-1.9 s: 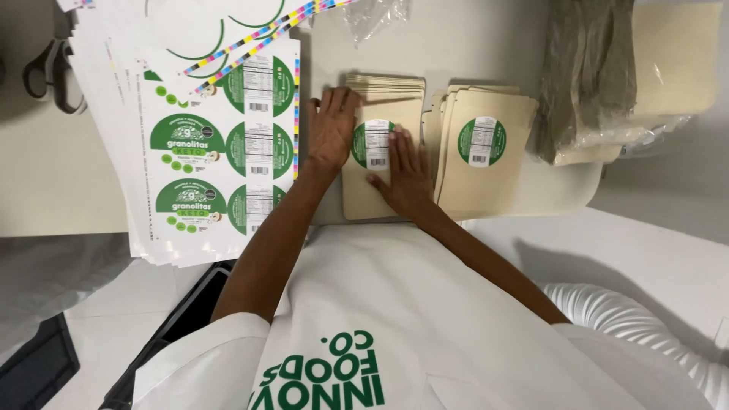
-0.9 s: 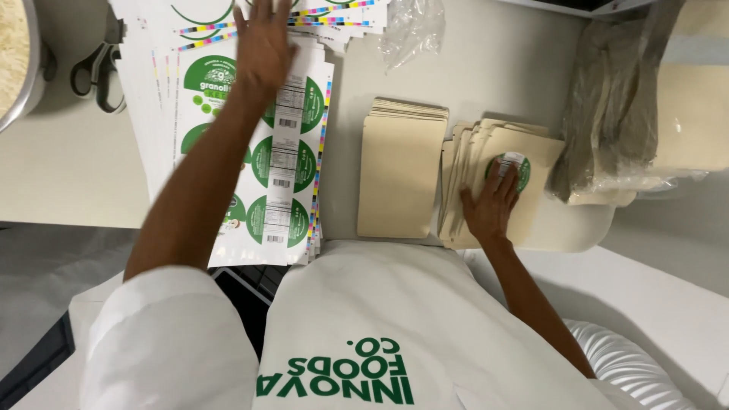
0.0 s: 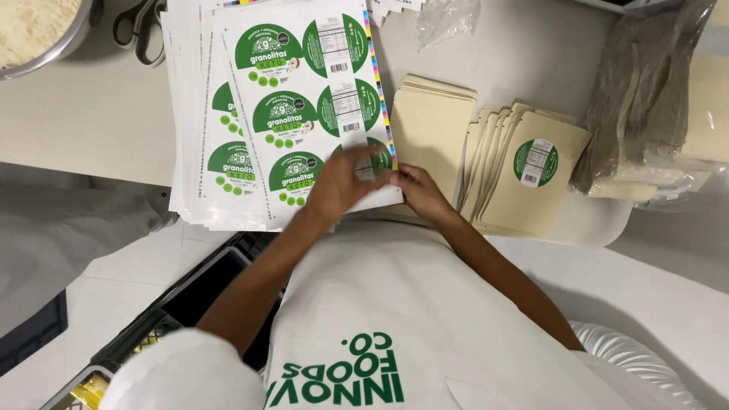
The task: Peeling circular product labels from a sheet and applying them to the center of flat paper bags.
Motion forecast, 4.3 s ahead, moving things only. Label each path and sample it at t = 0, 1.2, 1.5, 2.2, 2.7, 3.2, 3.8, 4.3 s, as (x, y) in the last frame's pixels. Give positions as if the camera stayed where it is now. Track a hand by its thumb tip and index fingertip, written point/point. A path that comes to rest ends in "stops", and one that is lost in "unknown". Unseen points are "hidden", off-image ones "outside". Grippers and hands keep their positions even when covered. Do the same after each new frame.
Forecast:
white label sheet: (310, 112) (347, 130) (365, 132) (398, 126) (401, 110) (403, 93) outside outside
round green barcode label: (364, 162) (473, 284) stops
round green barcode label: (349, 108) (384, 119) (399, 122) (369, 254) stops
round green barcode label: (335, 46) (365, 65) (399, 67) (434, 63) (432, 36) (424, 13) (158, 37) (402, 123)
left hand: (390, 173)/(381, 146) (422, 190)/(412, 163) (408, 155)/(411, 143) (377, 253)/(390, 208) (437, 99)/(439, 76) (419, 68)/(423, 55) (143, 86)/(138, 76) (405, 151)/(415, 145)
right hand: (389, 175)/(384, 172) (408, 149)/(405, 139) (412, 159)/(406, 146) (440, 117)/(444, 110) (443, 101)/(437, 84) (443, 88)/(437, 86) (384, 47)/(383, 58) (425, 106)/(417, 119)

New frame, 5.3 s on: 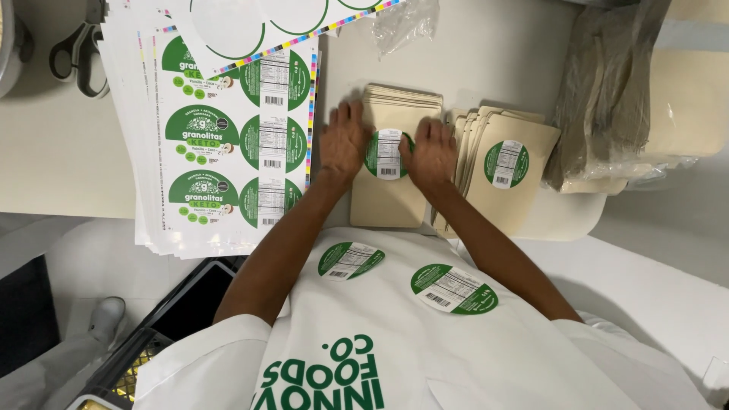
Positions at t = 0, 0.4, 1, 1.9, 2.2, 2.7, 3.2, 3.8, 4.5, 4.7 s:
tan paper bag: (393, 166) (394, 169) (500, 171) (504, 170) (504, 170) (504, 170) hidden hidden hidden hidden
tan paper bag: hidden hidden (396, 167) (396, 167) (396, 167) (397, 170) (518, 158) (512, 169) stops
round green barcode label: (453, 289) (453, 289) (453, 289) (453, 289) (453, 289) (453, 289) (457, 294) (403, 172) (393, 155) (394, 150)
round green barcode label: (350, 260) (350, 260) (348, 239) (391, 153) (392, 152) (393, 156) (517, 144) (514, 151) stops
round green barcode label: (388, 154) (390, 153) (496, 157) (498, 157) (498, 157) (498, 157) hidden hidden hidden hidden
left hand: (369, 128)/(361, 109) (367, 122)/(363, 114) (335, 216)/(338, 210) (379, 129)/(372, 126) (371, 124)/(367, 105) (373, 121)/(372, 115) (451, 275)/(435, 277) (387, 151)/(384, 157) (372, 122)/(377, 105) (373, 115)/(376, 102)
right hand: (403, 137)/(423, 122) (405, 185)/(419, 154) (505, 171)/(518, 163) (413, 136)/(424, 153) (371, 185)/(365, 160) (411, 183)/(435, 147) (535, 180)/(538, 183) (427, 153)/(424, 167) (410, 138)/(422, 133) (369, 190)/(363, 164)

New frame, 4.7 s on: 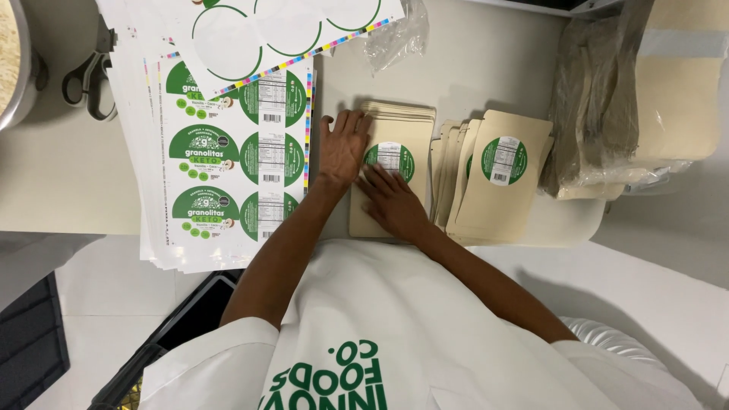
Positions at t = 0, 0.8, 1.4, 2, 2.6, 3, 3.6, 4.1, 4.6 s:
tan paper bag: (391, 179) (503, 182) stops
white label sheet: (235, 156) (246, 162) (255, 165) (271, 161) (307, 157) (297, 169) (320, 157) (331, 151) (330, 148)
round green barcode label: (388, 164) (506, 165) (498, 166) stops
round green barcode label: (270, 216) (271, 222) (318, 201) (338, 180) (427, 269) (435, 290) stops
round green barcode label: (271, 158) (284, 162) (298, 146) (317, 132) (354, 137) (347, 147) (323, 139) (340, 278) (340, 278)
round green barcode label: (272, 98) (283, 105) (273, 99) (277, 95) (310, 91) (307, 107) (336, 87) (348, 89) (335, 94)
left hand: (365, 131)/(368, 120) (315, 221)/(284, 181) (319, 188)/(313, 185) (330, 222)/(331, 214) (359, 308)/(362, 310) (346, 195)/(336, 168) (253, 168)/(263, 161) (298, 225)/(297, 185) (326, 136)/(333, 120)
right hand: (364, 204)/(357, 178) (510, 177)/(526, 170) (315, 237)/(313, 229) (336, 219)/(332, 209) (381, 209)/(386, 197) (353, 187)/(347, 173) (371, 182)/(366, 169) (356, 133)/(360, 121) (342, 145)/(337, 126)

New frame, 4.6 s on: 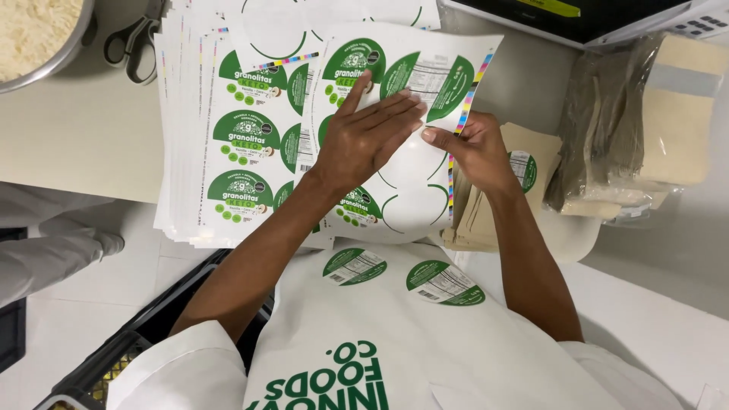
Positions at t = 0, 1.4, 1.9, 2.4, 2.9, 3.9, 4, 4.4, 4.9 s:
white label sheet: (390, 137) (335, 24) stops
round green barcode label: (354, 266) (354, 266) (354, 266) (354, 266) (354, 266) (382, 201) (400, 188) (408, 164) (408, 163)
round green barcode label: (427, 84) (243, 78) (415, 180) (414, 163) (416, 161) (513, 168) stops
left hand: (415, 123)/(423, 109) (219, 113)/(218, 106) (399, 169)/(382, 157) (396, 148)/(392, 149) (390, 144)/(400, 118) (383, 171)/(382, 167) (397, 160)/(394, 155) (399, 144)/(397, 144) (388, 131)/(396, 113)
right hand: (423, 133)/(417, 116) (370, 39)/(365, 42) (432, 166)/(424, 180) (430, 151)/(433, 167) (391, 182)/(387, 162) (467, 170)/(453, 178) (446, 160)/(424, 181) (431, 141)/(434, 155) (403, 164)/(401, 145)

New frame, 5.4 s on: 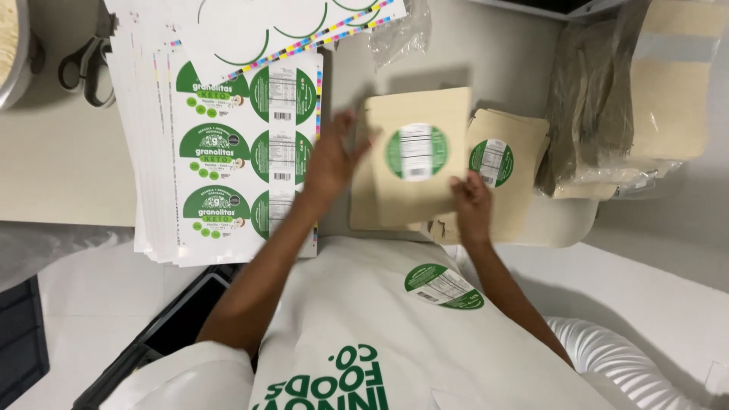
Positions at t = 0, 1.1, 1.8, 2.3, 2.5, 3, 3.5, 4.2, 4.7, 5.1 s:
tan paper bag: (417, 156) (501, 171) (501, 171) hidden hidden hidden hidden hidden hidden hidden
tan paper bag: hidden (393, 169) (392, 177) (495, 168) (500, 173) stops
white label sheet: (246, 153) (246, 153) (246, 153) (253, 155) (254, 157) (282, 159) (275, 154) (315, 154) (317, 169) (319, 166)
round green barcode label: (443, 286) (393, 161) (390, 162) (497, 155) (498, 166) stops
round green barcode label: (417, 151) (501, 160) (501, 160) hidden hidden hidden hidden hidden hidden hidden
round green barcode label: (275, 214) (275, 214) (275, 214) (272, 217) (276, 219) (333, 194) (328, 188) (443, 310) (445, 280) (445, 280)
round green barcode label: (281, 156) (281, 156) (281, 156) (288, 155) (286, 156) (318, 141) (314, 134) (355, 136) (360, 148) (360, 151)
round green barcode label: (282, 95) (282, 95) (282, 95) (289, 98) (291, 98) (299, 87) (295, 82) (330, 84) (357, 104) (360, 103)
left hand: (373, 141)/(352, 120) (380, 141)/(374, 144) (368, 132)/(369, 123) (324, 180)/(290, 142) (319, 179)/(307, 159) (355, 231)/(349, 205) (324, 209)/(325, 206) (409, 372)/(416, 352) (356, 189)/(361, 177) (349, 186)/(353, 176)
right hand: (454, 180)/(454, 174) (410, 138)/(413, 147) (385, 202)/(383, 177) (519, 176)/(556, 165) (431, 177)/(432, 169) (356, 209)/(350, 213) (356, 223)/(376, 187) (373, 161)/(375, 158) (373, 180)/(369, 171) (376, 177)/(372, 170)

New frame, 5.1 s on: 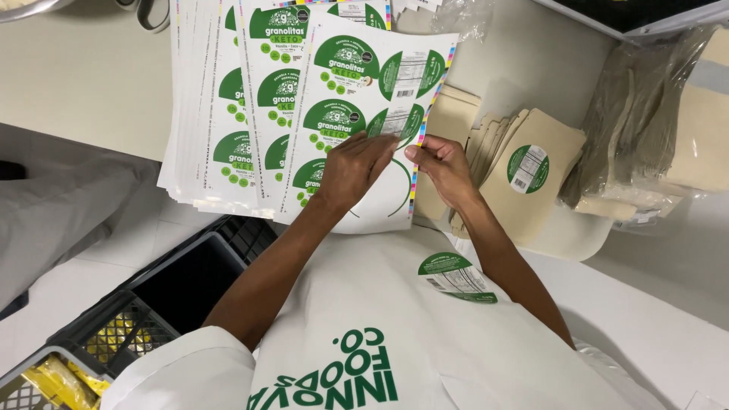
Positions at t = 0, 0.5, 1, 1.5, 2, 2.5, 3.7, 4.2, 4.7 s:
tan paper bag: (449, 137) (449, 137) (449, 137) (449, 137) (449, 137) (449, 137) (449, 137) (541, 168) (544, 173)
white label sheet: (362, 128) (372, 116) (370, 105) (390, 93) outside outside stops
round green barcode label: (395, 128) (366, 225) (363, 245) (363, 245) (363, 245) (363, 245) (363, 245) (368, 249) (420, 164)
round green barcode label: (411, 74) (406, 55) (411, 35) (420, 15) outside (437, 125) (438, 136) (536, 160) (544, 166)
left hand: (394, 148)/(399, 139) (345, 227)/(358, 224) (418, 84)/(418, 36) (391, 35)/(395, 21) (231, 17)/(229, 10) (436, 145)/(420, 89) (414, 100)/(425, 91) (400, 220)/(393, 221) (429, 132)/(424, 132)
right hand: (413, 152)/(409, 145) (431, 119)/(417, 116) (423, 87)/(422, 78) (428, 64)/(428, 72) (407, 6)/(404, 12) (460, 114)/(449, 128) (420, 184)/(420, 161) (556, 185)/(563, 183) (461, 144)/(455, 157)

